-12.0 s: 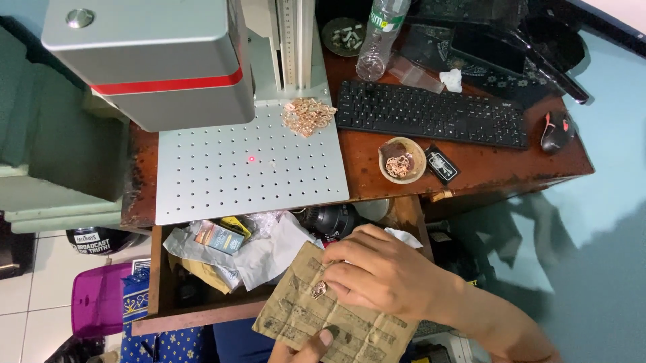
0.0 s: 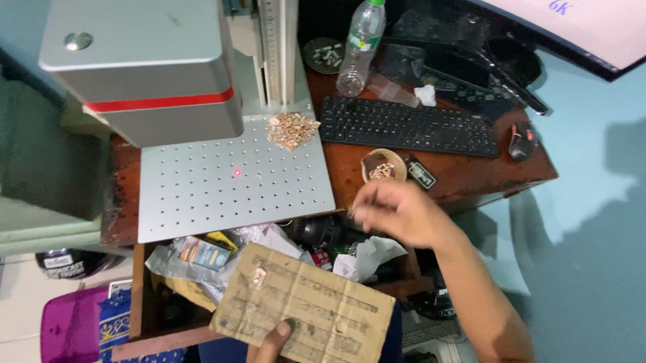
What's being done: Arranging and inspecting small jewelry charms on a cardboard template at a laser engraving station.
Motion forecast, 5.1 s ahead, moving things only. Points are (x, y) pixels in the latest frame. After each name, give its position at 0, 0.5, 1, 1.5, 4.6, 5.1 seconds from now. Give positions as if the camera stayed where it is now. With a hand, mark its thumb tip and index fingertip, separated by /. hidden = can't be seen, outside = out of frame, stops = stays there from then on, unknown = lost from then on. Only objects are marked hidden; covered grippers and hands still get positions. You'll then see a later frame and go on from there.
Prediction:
brown cardboard template: (303, 308) (315, 317) (323, 318) (320, 320) hidden hidden
rose-gold filigree charm: (258, 275) (282, 280) (289, 286) (287, 290) hidden hidden
rose-gold openwork charm: (350, 214) (289, 295) (297, 293) (298, 295) hidden hidden
left hand: (287, 317)/(264, 305) (302, 327)/(290, 315) (310, 336)/(291, 320) (309, 336)/(283, 291) unknown
right hand: (359, 219)/(356, 213) (307, 293)/(289, 290) (313, 285)/(307, 279) (310, 287)/(309, 286) (375, 162)/(374, 158) (381, 170)/(377, 165)

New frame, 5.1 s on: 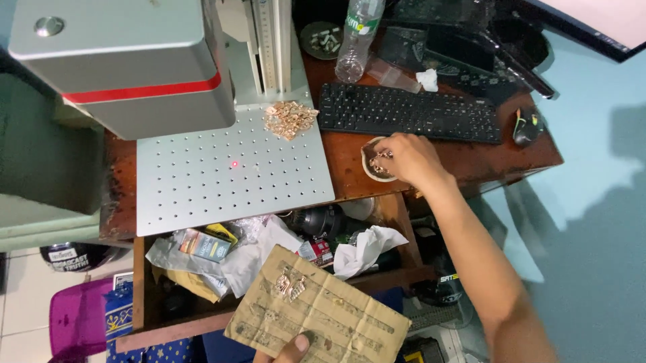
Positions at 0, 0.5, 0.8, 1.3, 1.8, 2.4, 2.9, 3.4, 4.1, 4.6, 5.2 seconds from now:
rose-gold filigree charm: hidden hidden (276, 279) (273, 277) (274, 275) (278, 274) (275, 273) (277, 275) (279, 276) (282, 275) (290, 273)
rose-gold openwork charm: hidden hidden (291, 284) (287, 281) (288, 279) (292, 277) (289, 277) (291, 279) (293, 280) (295, 279) (302, 277)
rose-gold heart charm: hidden (380, 153) (338, 217) (321, 255) (303, 298) (309, 294) (313, 291) (322, 296) (321, 298) (322, 297) hidden
right hand: (379, 162)/(376, 156) (383, 159)/(380, 154) (346, 218)/(336, 215) (313, 291)/(309, 287) (309, 291)/(298, 285) (315, 313)/(300, 312) (316, 294)/(313, 286) (324, 288)/(314, 286) (322, 289)/(318, 287) (322, 290)/(320, 287) (308, 294)/(313, 292)

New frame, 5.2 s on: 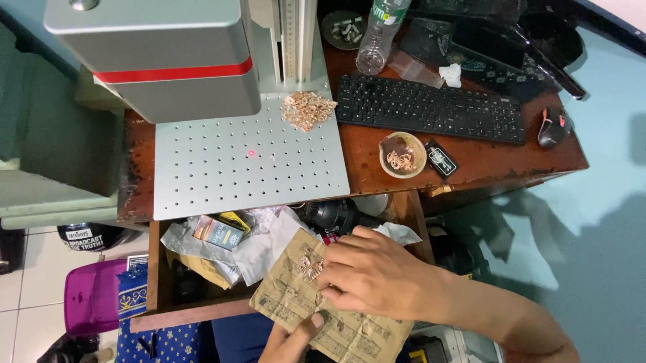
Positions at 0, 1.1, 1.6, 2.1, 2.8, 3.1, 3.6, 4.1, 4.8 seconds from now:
rose-gold openwork charm: (315, 269) (313, 271) (314, 273) (315, 272) (312, 278) (313, 278) (312, 281) (315, 283) (319, 283)
left hand: (321, 310)/(307, 282) (317, 316)/(303, 289) (318, 316)/(298, 291) (320, 315)/(299, 289) (318, 315)/(292, 290) (319, 319)/(304, 280) (318, 320)/(304, 280) (317, 328)/(295, 300) (321, 326)/(294, 296)
right hand: (324, 287)/(329, 285) (325, 283)/(325, 279) (330, 273)/(334, 272) (335, 255)/(350, 276) (340, 286)/(343, 284) (337, 294)/(339, 290) (338, 297)/(332, 285) (331, 264)/(330, 245) (330, 277)/(327, 244)

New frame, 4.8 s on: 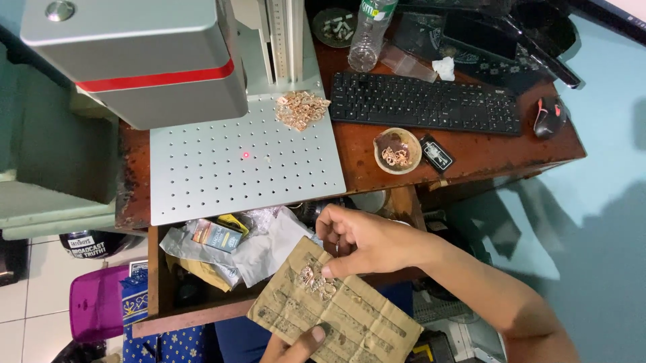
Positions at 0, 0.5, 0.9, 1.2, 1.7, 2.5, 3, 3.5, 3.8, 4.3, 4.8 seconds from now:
brown cardboard template: (334, 308) (331, 307) (329, 300) (324, 297) (311, 292) stops
rose-gold filigree charm: (306, 275) (303, 274) (295, 266) (289, 265) (275, 259) (273, 259) (270, 261) (273, 264) stops
rose-gold openwork charm: (317, 282) (314, 282) (307, 270) (301, 269) (288, 263) (287, 263) (284, 266) (287, 267) stops
rose-gold heart charm: (328, 289) (325, 290) (318, 279) (311, 276) (298, 270) (298, 270) (295, 273) (298, 275) stops
rose-gold heart charm: hidden hidden hidden hidden (397, 144) (354, 217) (316, 281) stops
left hand: (321, 325)/(293, 296) (319, 331)/(302, 312) (313, 301)/(288, 298) (307, 301)/(285, 292) (300, 295)/(277, 286) (298, 292)/(275, 276) (295, 298)/(278, 278) (297, 301)/(275, 288) (296, 300)/(275, 286) stops
right hand: (325, 276)/(321, 244) (323, 274)/(317, 241) (385, 151)/(382, 152) (386, 155)/(385, 146) (390, 158)/(384, 157) (317, 283)/(315, 276) (330, 279)/(327, 270) (325, 278)/(324, 274) (320, 273)/(318, 272) stops

